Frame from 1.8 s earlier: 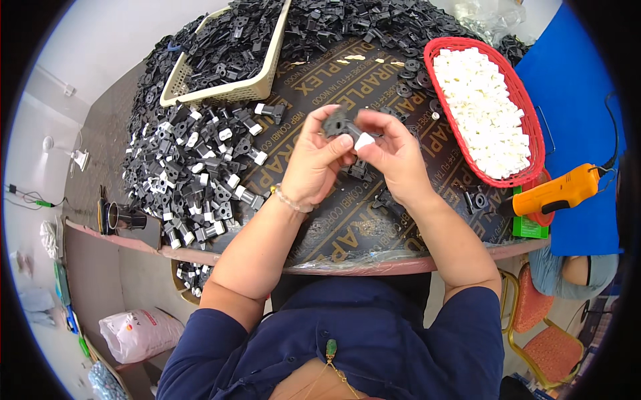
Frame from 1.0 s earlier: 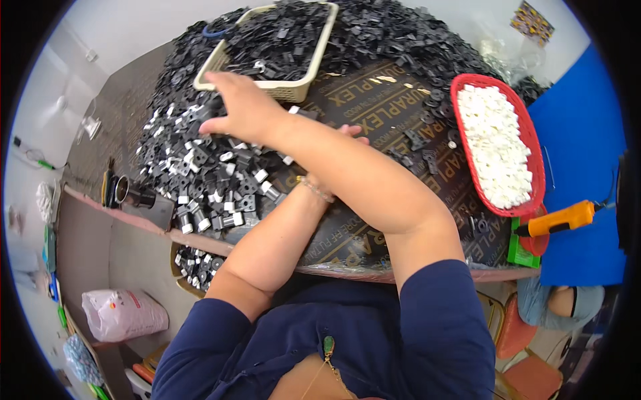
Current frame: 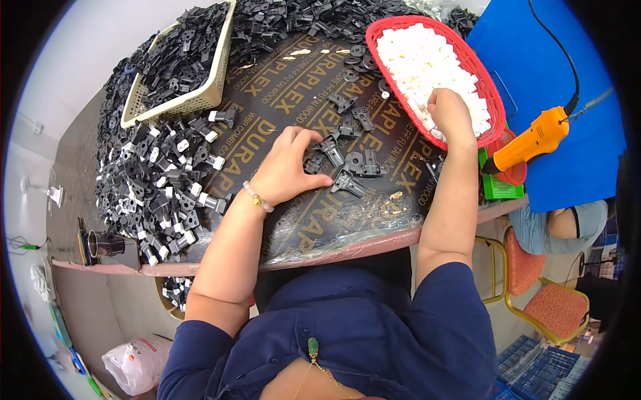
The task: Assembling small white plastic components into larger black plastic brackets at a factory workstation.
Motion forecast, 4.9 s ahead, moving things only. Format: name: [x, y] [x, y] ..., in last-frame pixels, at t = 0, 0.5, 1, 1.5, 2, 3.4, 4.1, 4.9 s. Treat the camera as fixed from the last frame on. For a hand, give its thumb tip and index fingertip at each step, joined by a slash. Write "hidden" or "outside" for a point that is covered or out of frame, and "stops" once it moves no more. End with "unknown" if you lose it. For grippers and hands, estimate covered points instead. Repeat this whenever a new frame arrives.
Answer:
black plastic bracket: [314, 163] [287, 121] [297, 138] [292, 122] [298, 125] [274, 115] [289, 117] [292, 119]
black plastic plate with hole: [363, 118] [359, 117] [318, 108] [315, 119] [312, 119] hidden hidden hidden
small white plastic cap: hidden hidden hidden hidden hidden hidden [424, 86] [321, 120]
left hand: [322, 169]/[321, 145] [288, 132]/[276, 110] [293, 128]/[295, 110] [288, 123]/[296, 103] [295, 129]/[301, 116] [281, 121]/[269, 100] [280, 123]/[271, 107] [291, 127]/[282, 105]
right hand: [433, 106]/[432, 104] [372, 127]/[368, 112] [335, 114]/[324, 94] [322, 135]/[308, 109] [314, 134]/[311, 106] [360, 115]/[343, 102] [417, 88]/[417, 78] [319, 120]/[314, 119]

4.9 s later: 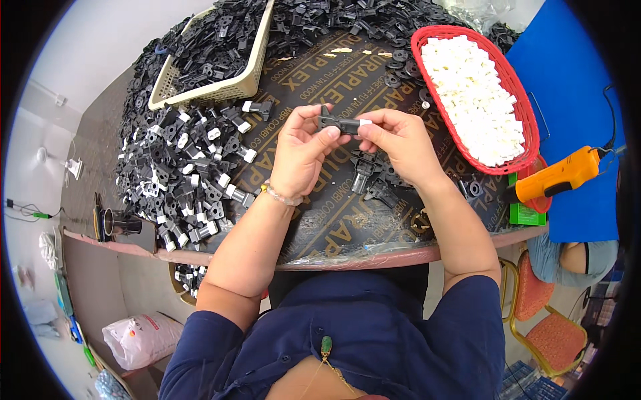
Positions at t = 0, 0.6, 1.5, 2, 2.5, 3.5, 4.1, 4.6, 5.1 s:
black plastic bracket: [339, 123] [260, 136] hidden hidden hidden hidden hidden hidden hidden
small white plastic cap: [365, 126] [267, 162] hidden hidden hidden hidden hidden hidden hidden
handful of black plastic parts: hidden hidden [298, 32] [332, 63] hidden hidden hidden [329, 65] [329, 65]
handful of black plastic brackets: hidden hidden hidden hidden [198, 80] [204, 83] [205, 82] [284, 0] [400, 97]
left hand: [334, 129]/[325, 105] [292, 113]/[318, 106] [309, 116]/[322, 113] [312, 119]/[325, 114] [313, 118]/[322, 112] [318, 119]/[328, 115] [320, 120]/[328, 116] [314, 119]/[322, 114] [323, 120]/[327, 112]
right hand: [363, 126]/[357, 123] [260, 177]/[255, 115] [282, 55]/[282, 30] [318, 61]/[312, 46] [221, 95]/[181, 87] [221, 88]/[197, 94] [219, 84]/[198, 86] outside [394, 113]/[388, 81]

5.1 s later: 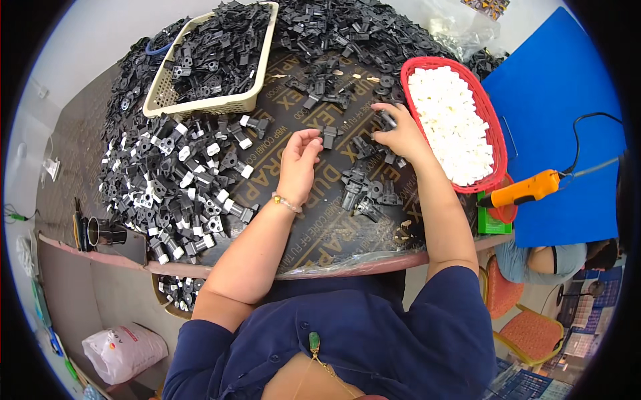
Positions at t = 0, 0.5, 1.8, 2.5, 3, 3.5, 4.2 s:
handful of black plastic brackets: [386, 122] [380, 134] [393, 122] stops
black plastic bracket: [330, 136] [325, 140] [342, 158] [347, 159] [348, 159] [347, 150] [323, 148]
left hand: [316, 141]/[319, 133] [336, 168]/[335, 147] [342, 161]/[346, 143] [341, 162]/[346, 144] [342, 166]/[344, 155] [338, 164]/[337, 155] [335, 157]/[317, 133]
right hand: [378, 136]/[375, 107] [369, 156]/[378, 117] [367, 165]/[358, 146] [351, 166]/[362, 144] [360, 159]/[361, 152] [416, 124]/[421, 119] [353, 154]/[353, 143]

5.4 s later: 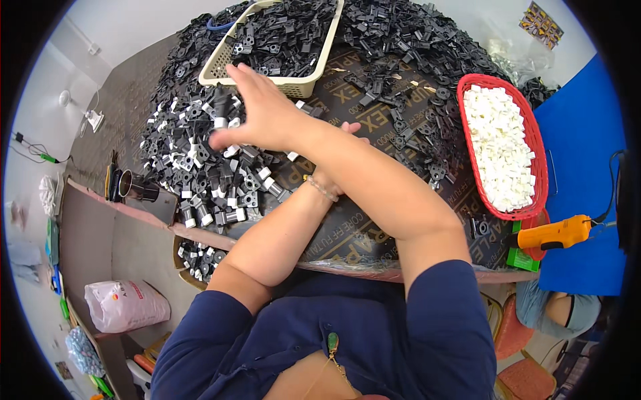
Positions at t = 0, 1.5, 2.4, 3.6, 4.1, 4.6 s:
black plastic bracket: hidden [346, 137] [368, 143] [383, 146] [358, 130] [361, 135]
black plastic plate with hole: hidden [403, 147] [395, 136] [395, 143] hidden hidden
small white plastic cap: hidden hidden hidden hidden [487, 146] [394, 141]
left hand: [344, 127]/[364, 128] [361, 141]/[350, 122] [364, 140]/[366, 131] [379, 158]/[379, 147] [368, 145]/[364, 126] [373, 144]/[362, 124]
right hand: [219, 139]/[236, 69] [405, 148]/[400, 137] [393, 148]/[400, 125] [398, 153]/[396, 143] [487, 154]/[489, 146] [395, 144]/[395, 131]

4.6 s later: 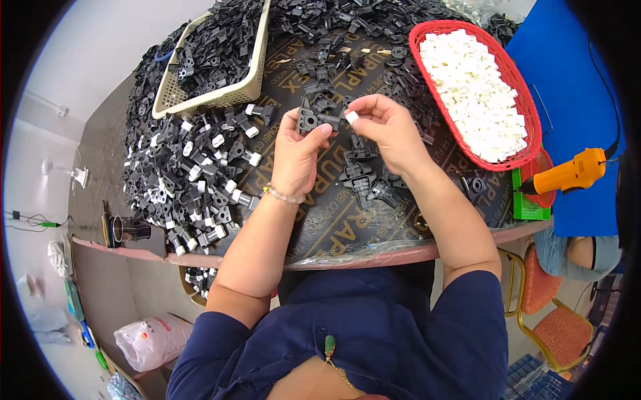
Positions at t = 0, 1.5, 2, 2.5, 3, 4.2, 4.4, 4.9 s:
black plastic bracket: [317, 120] [338, 118] [187, 120] stops
small white plastic cap: [352, 117] [343, 139] [176, 119] [173, 111] stops
black plastic bracket: hidden hidden hidden [323, 103] [339, 128] [315, 119] [316, 119] [330, 128]
small white plastic cap: hidden hidden hidden hidden [476, 97] [413, 151] [399, 163] [399, 163]
black plastic plate with hole: hidden hidden hidden hidden hidden hidden [393, 106] [372, 116]
left hand: [328, 127]/[313, 109] [316, 121]/[332, 105] [281, 116]/[300, 109] [291, 113]/[303, 109] [325, 123]/[343, 114] [306, 119]/[311, 106] [307, 119]/[312, 105] [322, 124]/[328, 112]
right hand: [352, 120]/[350, 106] [328, 159]/[321, 104] [183, 126]/[187, 88] [334, 113]/[327, 95] [473, 101]/[476, 89] [380, 154]/[377, 141] [393, 132]/[389, 113] [377, 122]/[372, 112]

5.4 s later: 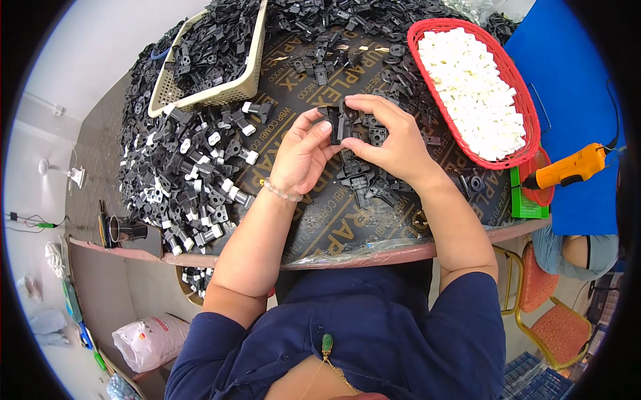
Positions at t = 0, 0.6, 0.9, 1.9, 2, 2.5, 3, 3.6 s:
black plastic bracket: [333, 124] [343, 125] [350, 133] [317, 117] [325, 121] [329, 119] [333, 120] hidden
small white plastic cap: [398, 161] [398, 161] [398, 161] [368, 143] [360, 140] [354, 124] [345, 140] hidden
left hand: [326, 123]/[327, 108] [335, 132]/[340, 118] [349, 147]/[347, 133] [313, 117]/[309, 100] [316, 118]/[311, 103] [323, 122]/[316, 113] [314, 114]/[335, 109] [271, 112]/[288, 106]
right hand: [351, 144]/[351, 107] [356, 133]/[353, 108] [360, 131]/[358, 121] [380, 145]/[383, 141] [371, 144]/[372, 139] [354, 129]/[355, 115] [337, 154]/[326, 98] [214, 118]/[220, 110]

